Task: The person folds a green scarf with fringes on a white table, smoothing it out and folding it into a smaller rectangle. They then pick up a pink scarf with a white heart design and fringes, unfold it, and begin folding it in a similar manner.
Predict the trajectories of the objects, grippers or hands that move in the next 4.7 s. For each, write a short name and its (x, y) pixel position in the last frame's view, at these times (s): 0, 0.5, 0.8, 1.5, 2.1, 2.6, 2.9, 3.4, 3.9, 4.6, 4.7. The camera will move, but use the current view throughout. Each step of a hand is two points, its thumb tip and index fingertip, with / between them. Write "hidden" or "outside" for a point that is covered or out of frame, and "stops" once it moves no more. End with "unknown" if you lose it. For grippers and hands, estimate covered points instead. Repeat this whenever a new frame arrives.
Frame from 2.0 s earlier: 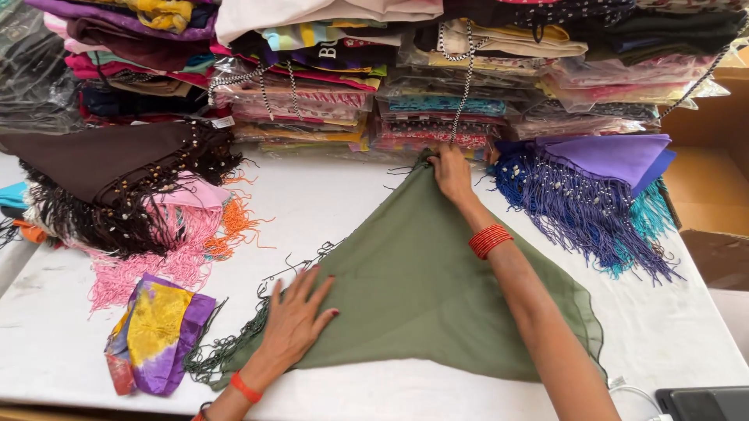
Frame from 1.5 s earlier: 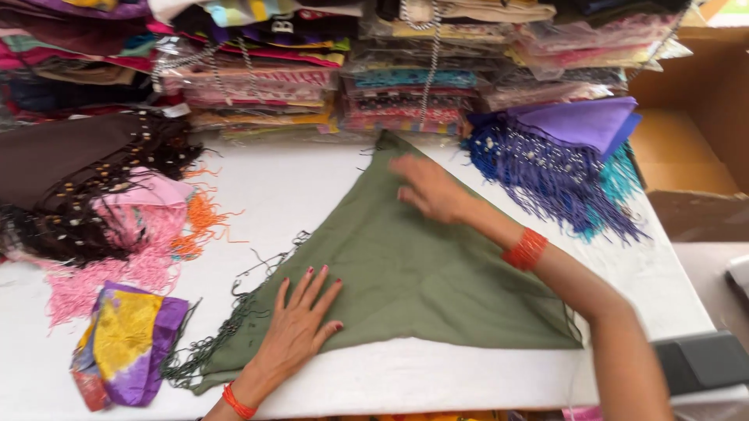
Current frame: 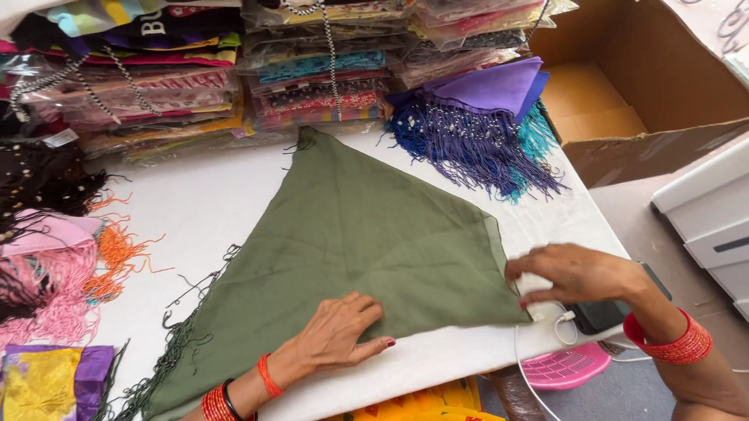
green fringed scarf: (351, 257) (354, 267) (356, 269) (354, 268) (339, 261) (338, 245) stops
left hand: (387, 343)/(372, 321) (323, 279)/(313, 241) (267, 280)/(243, 247) (274, 367)/(258, 341) (392, 374)/(350, 341) (391, 336)/(347, 319) (372, 322)/(363, 321) (358, 309)/(356, 306) (352, 292)/(344, 280) (341, 290)/(341, 277) (345, 289)/(344, 277)
right hand: (520, 304)/(510, 282) (443, 217)/(437, 186) (441, 205)/(435, 179) (392, 167)/(390, 141) (303, 158)/(310, 131) (301, 135)/(307, 123) (299, 133)/(307, 124) (299, 136)/(307, 125) (300, 137)/(306, 128) (301, 134)/(306, 123) (302, 131)/(306, 123)

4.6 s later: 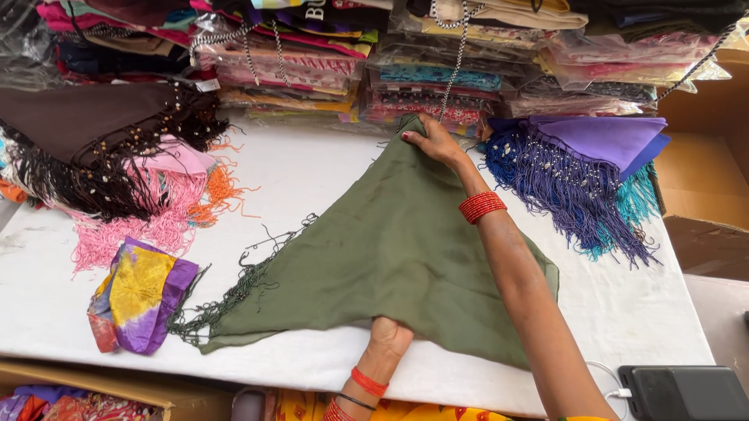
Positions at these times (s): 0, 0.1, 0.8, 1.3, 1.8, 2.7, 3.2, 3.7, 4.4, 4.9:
green fringed scarf: (400, 246) (402, 248) (405, 240) (406, 199) (409, 187) (353, 192) (288, 201) (214, 339) (403, 228) (392, 233)
left hand: (393, 293)/(395, 281) (397, 294)/(399, 281) (376, 282)/(392, 268) (383, 243)/(386, 223) (366, 220)/(370, 200) (297, 146)/(310, 145) (177, 112)/(210, 114) (64, 233)/(120, 220) (385, 139)/(356, 138) (324, 229)/(323, 205)
right hand: (403, 135)/(409, 126) (404, 133)/(410, 126) (407, 112)/(412, 96) (415, 60)/(401, 42) (440, 61)/(419, 31) (514, 72)/(530, 46) (572, 150)/(592, 126) (486, 334)/(480, 317) (535, 227)/(533, 224) (541, 219)/(541, 204)

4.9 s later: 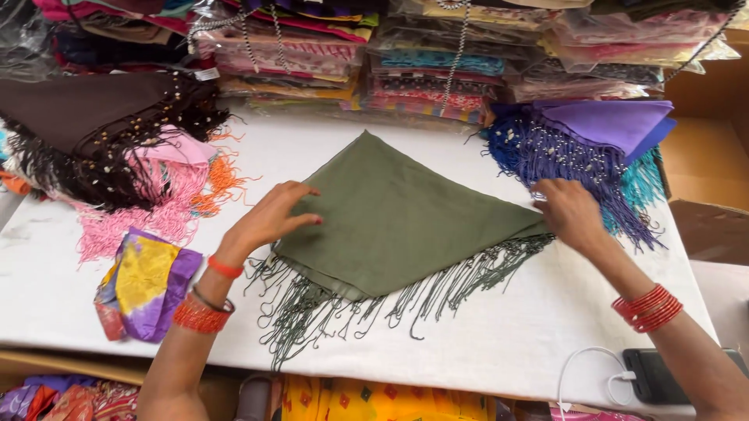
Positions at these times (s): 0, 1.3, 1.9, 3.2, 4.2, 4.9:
green fringed scarf: (386, 222) (424, 208) (408, 186) (363, 217) (361, 264) (361, 247)
left hand: (318, 218)/(316, 195) (291, 172)/(284, 173) (246, 141)/(250, 143) (38, 190)/(42, 197) (360, 172)/(349, 149) (357, 128)/(360, 115)
right hand: (533, 206)/(533, 191) (616, 109)/(619, 96) (330, 243)/(314, 212) (713, 230)/(698, 225) (450, 279)/(440, 256) (550, 411)/(549, 375)

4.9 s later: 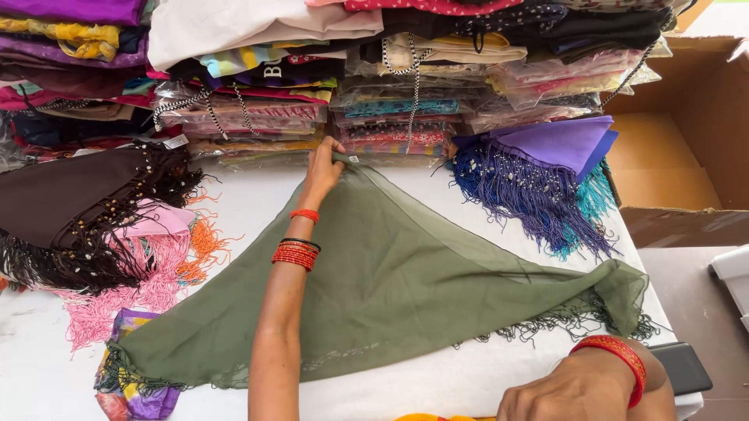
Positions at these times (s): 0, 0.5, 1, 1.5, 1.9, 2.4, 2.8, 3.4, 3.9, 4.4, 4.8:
green fringed scarf: (357, 281) (358, 270) (364, 285) (359, 272) (349, 252) (330, 269) (329, 264) (331, 264) (333, 260) stops
left hand: (337, 162)/(338, 149) (341, 160)/(343, 151) (344, 210)/(346, 204) (279, 150)/(279, 147) (164, 137)/(155, 127) (155, 185)/(145, 182) (155, 186)/(146, 182) (174, 179)/(169, 179) (181, 183)/(175, 181) (183, 186)/(179, 182) (183, 190)/(181, 186)
right hand: outside/(570, 417) outside (452, 223)/(460, 219) (470, 244)/(467, 222) (533, 244)/(535, 234) (521, 320)/(516, 313) (547, 294)/(541, 288) (552, 273)/(557, 246) (539, 276)/(543, 265) (552, 258)/(557, 247) (543, 258)/(560, 243)

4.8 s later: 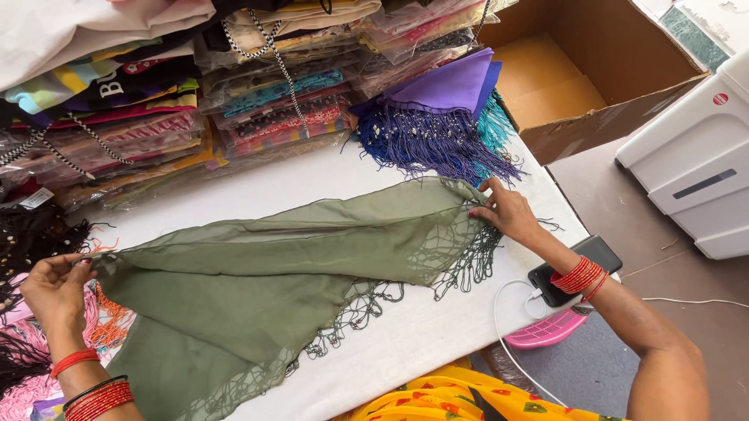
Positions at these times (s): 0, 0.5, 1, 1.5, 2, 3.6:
green fringed scarf: (279, 278) (277, 279) (278, 277) (276, 278) (275, 279) (314, 281)
left hand: (84, 263)/(79, 259) (88, 264)/(83, 260) (81, 267)/(75, 261) (69, 262)/(61, 262) (58, 265)/(48, 268) (180, 322)/(177, 319)
right hand: (473, 210)/(483, 190) (474, 209)/(485, 191) (499, 181)/(500, 182) (514, 196)/(505, 201) (526, 213)/(528, 206) (588, 117)/(583, 124)

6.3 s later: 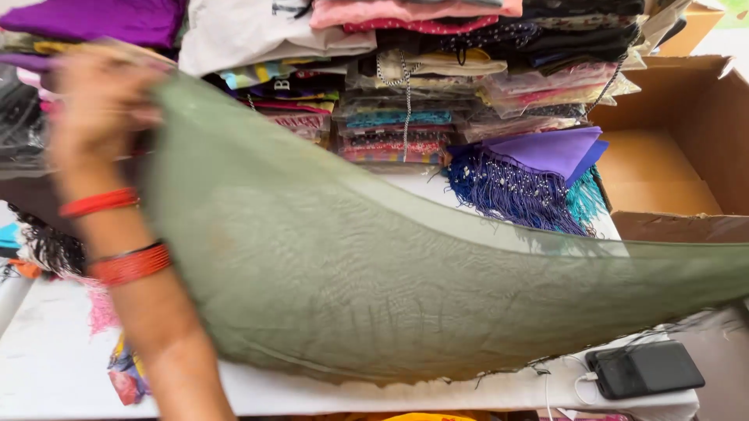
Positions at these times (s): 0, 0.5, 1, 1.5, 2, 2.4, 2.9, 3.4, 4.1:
green fringed scarf: (351, 275) (393, 243) (393, 251) stops
left hand: (165, 86)/(165, 85) (300, 143)/(297, 139) (314, 149)/(311, 149) (326, 152)/(321, 153) (330, 151)/(328, 151) (333, 151)/(332, 153) (336, 152)/(333, 154) (342, 155)/(340, 156) (344, 157)/(342, 158)

